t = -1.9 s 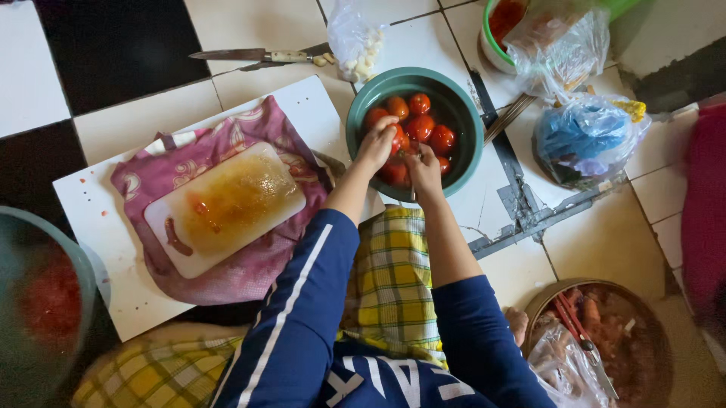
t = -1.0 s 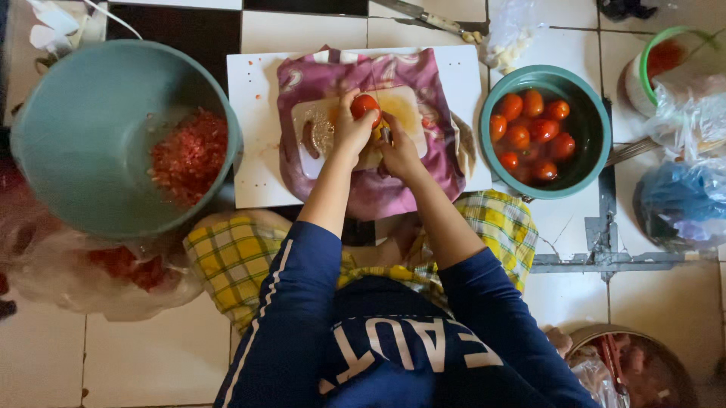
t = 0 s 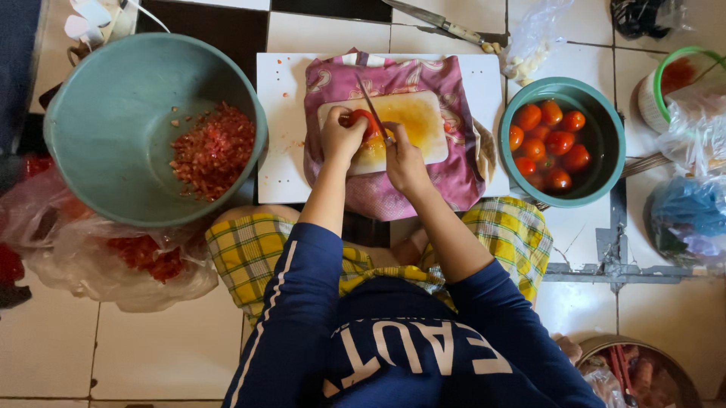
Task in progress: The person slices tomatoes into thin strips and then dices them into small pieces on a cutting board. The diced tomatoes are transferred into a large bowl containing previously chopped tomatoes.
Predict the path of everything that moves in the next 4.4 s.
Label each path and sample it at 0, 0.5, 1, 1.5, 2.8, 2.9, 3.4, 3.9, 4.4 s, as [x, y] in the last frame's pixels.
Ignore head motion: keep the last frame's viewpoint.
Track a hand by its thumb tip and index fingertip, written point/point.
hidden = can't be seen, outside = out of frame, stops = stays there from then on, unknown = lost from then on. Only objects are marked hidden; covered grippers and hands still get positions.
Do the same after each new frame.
small kitchen knife: [373, 111] [364, 109] [362, 106] [363, 115] [401, 107] [402, 120] [397, 124] [395, 118] [393, 112]
red tomato: [362, 124] [359, 122] [362, 121] [365, 122] [376, 116] [378, 113] [386, 115] stops
left hand: [365, 121]/[352, 113] [365, 123]/[353, 114] [363, 121]/[353, 112] [363, 121]/[351, 111] [374, 114]/[365, 101] [380, 116]/[369, 103] [389, 119]/[380, 102] [390, 114]/[384, 97] [389, 120]/[384, 105]
right hand: [388, 142]/[380, 123] [381, 144]/[372, 129] [370, 145]/[370, 127] [380, 156]/[374, 138] [408, 134]/[411, 128] [407, 142]/[411, 136] [406, 146]/[404, 144] [398, 138]/[401, 133] [403, 145]/[398, 134]

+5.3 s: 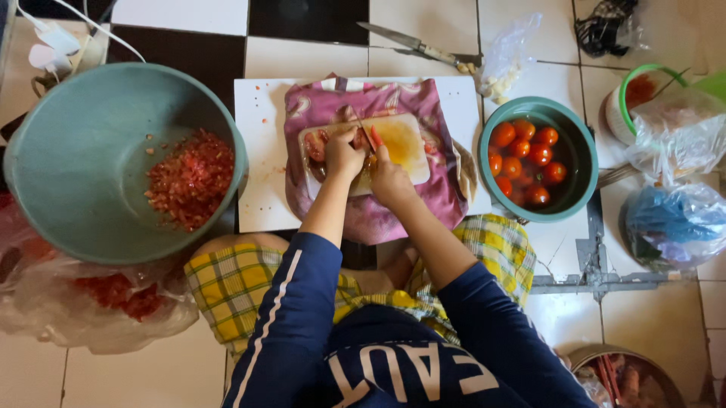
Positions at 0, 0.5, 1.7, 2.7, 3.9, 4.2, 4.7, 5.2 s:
left hand: [364, 141]/[356, 127] [366, 143]/[357, 124] [367, 147]/[361, 143] [368, 146]/[360, 140] stops
right hand: [375, 164]/[375, 145] [383, 180]/[380, 171] [383, 169]/[383, 165] [387, 170]/[386, 168] [379, 169]/[375, 160] [388, 168]/[387, 165] [369, 165]/[375, 162] [380, 180]/[377, 168]

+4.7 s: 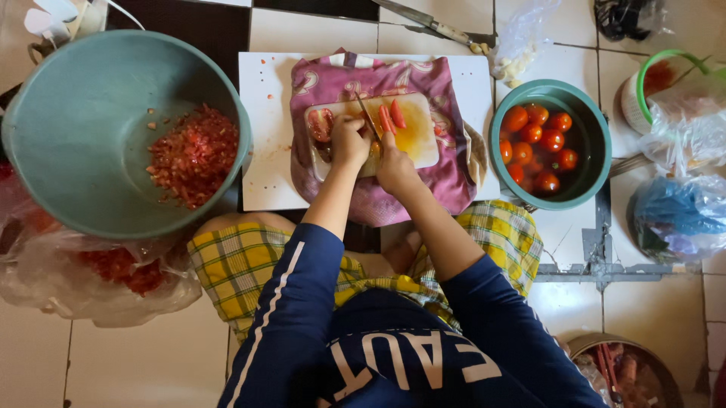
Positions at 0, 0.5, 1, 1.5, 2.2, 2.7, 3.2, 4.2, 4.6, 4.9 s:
small kitchen knife: [369, 119] [370, 124] [367, 121] [375, 128] [361, 113] [363, 118] [378, 127] [352, 135] [378, 123] [360, 138]
red tomato: [377, 120] [374, 121] [376, 120] [378, 121] [378, 120] [378, 119] [383, 115] [328, 119] [340, 125] [347, 121]
left hand: [369, 128]/[364, 121] [369, 130]/[364, 118] [369, 131]/[361, 116] [367, 125]/[364, 121] [366, 133]/[360, 124] [364, 131]/[360, 123] [365, 127]/[361, 122] [332, 129]/[318, 113] [339, 120]/[329, 110] [348, 120]/[338, 110]
right hand: [375, 146]/[381, 144] [385, 162]/[383, 150] [383, 158]/[377, 144] [389, 157]/[389, 155] [374, 149]/[373, 137] [379, 154]/[375, 138] [391, 155]/[392, 153] [366, 162]/[368, 156] [388, 150]/[388, 145] [372, 159]/[372, 157]

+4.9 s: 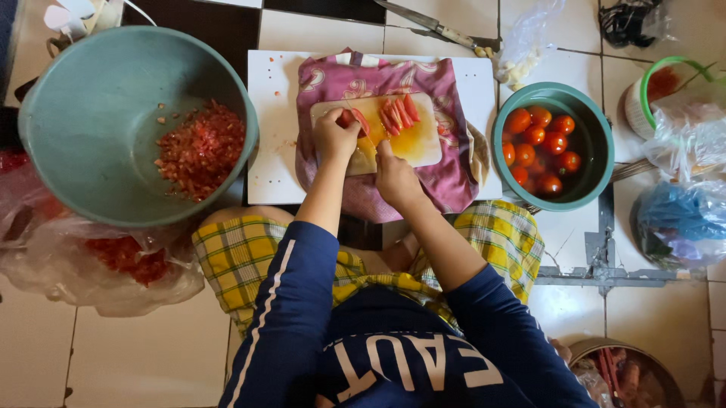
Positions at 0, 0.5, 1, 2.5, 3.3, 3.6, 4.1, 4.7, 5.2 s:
small kitchen knife: [366, 137] [354, 114] [360, 123] [356, 115] [364, 124] [363, 127] [355, 125] [377, 127] [364, 132]
red tomato: [354, 121] [352, 122] [355, 126] [355, 124] [366, 122] [365, 126] [367, 123] [369, 120] [375, 120]
right hand: [377, 158]/[377, 156] [369, 149]/[365, 143] [376, 160]/[374, 150] [369, 150]/[366, 142] [379, 156]/[379, 155] [377, 155]/[376, 155] [370, 159]/[363, 145] [389, 156]/[388, 153] [373, 161]/[373, 160]

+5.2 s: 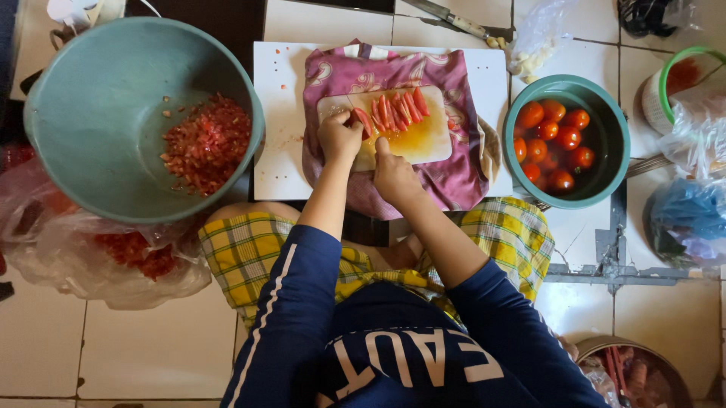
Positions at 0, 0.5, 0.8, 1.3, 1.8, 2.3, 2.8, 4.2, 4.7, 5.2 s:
small kitchen knife: [369, 127] [363, 118] [364, 125] [375, 120] [361, 121] [360, 125] [361, 115] [355, 123] [351, 124] [371, 112]
red tomato: [380, 113] [386, 114] [387, 113] [388, 114] [389, 113] [388, 113] [389, 112] [389, 113] [388, 112] [396, 108]
left hand: [357, 121]/[351, 109] [361, 117]/[355, 110] [362, 121]/[354, 110] [360, 116]/[352, 109] [357, 122]/[350, 111] [357, 120]/[350, 112] [357, 121]/[350, 113] [357, 122]/[354, 117] [354, 122]/[347, 116] [372, 124]/[368, 121]
right hand: [378, 157]/[378, 156] [376, 154]/[368, 141] [383, 163]/[376, 150] [386, 149]/[386, 147] [373, 150]/[372, 147] [376, 162]/[372, 153] [378, 140]/[379, 137] [372, 159]/[371, 152] [374, 161]/[370, 152] [387, 135]/[379, 124]

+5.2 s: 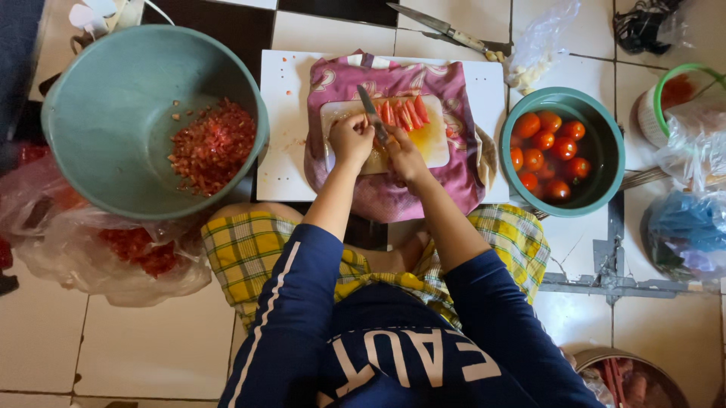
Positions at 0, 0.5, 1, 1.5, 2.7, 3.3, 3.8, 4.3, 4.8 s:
small kitchen knife: [373, 117] [435, 116] [410, 124] [394, 131] [412, 121] [402, 118] [401, 117] [401, 119] [404, 124]
red tomato: [397, 114] [411, 113] [396, 116] [376, 121] [365, 122] [366, 125] stops
left hand: [374, 129]/[370, 126] [415, 137]/[407, 106] [395, 134]/[394, 116] [382, 137]/[369, 122] [392, 130]/[399, 116] [407, 127]/[400, 126] [393, 130]/[396, 125] [397, 134]/[398, 130] [393, 144]/[397, 125]
right hand: [388, 139]/[381, 128] [438, 128]/[437, 120] [419, 143]/[417, 133] [402, 149]/[400, 139] [420, 147]/[417, 136] [412, 155]/[404, 140] [411, 152]/[404, 138] [408, 150]/[402, 139] [413, 155]/[408, 142]

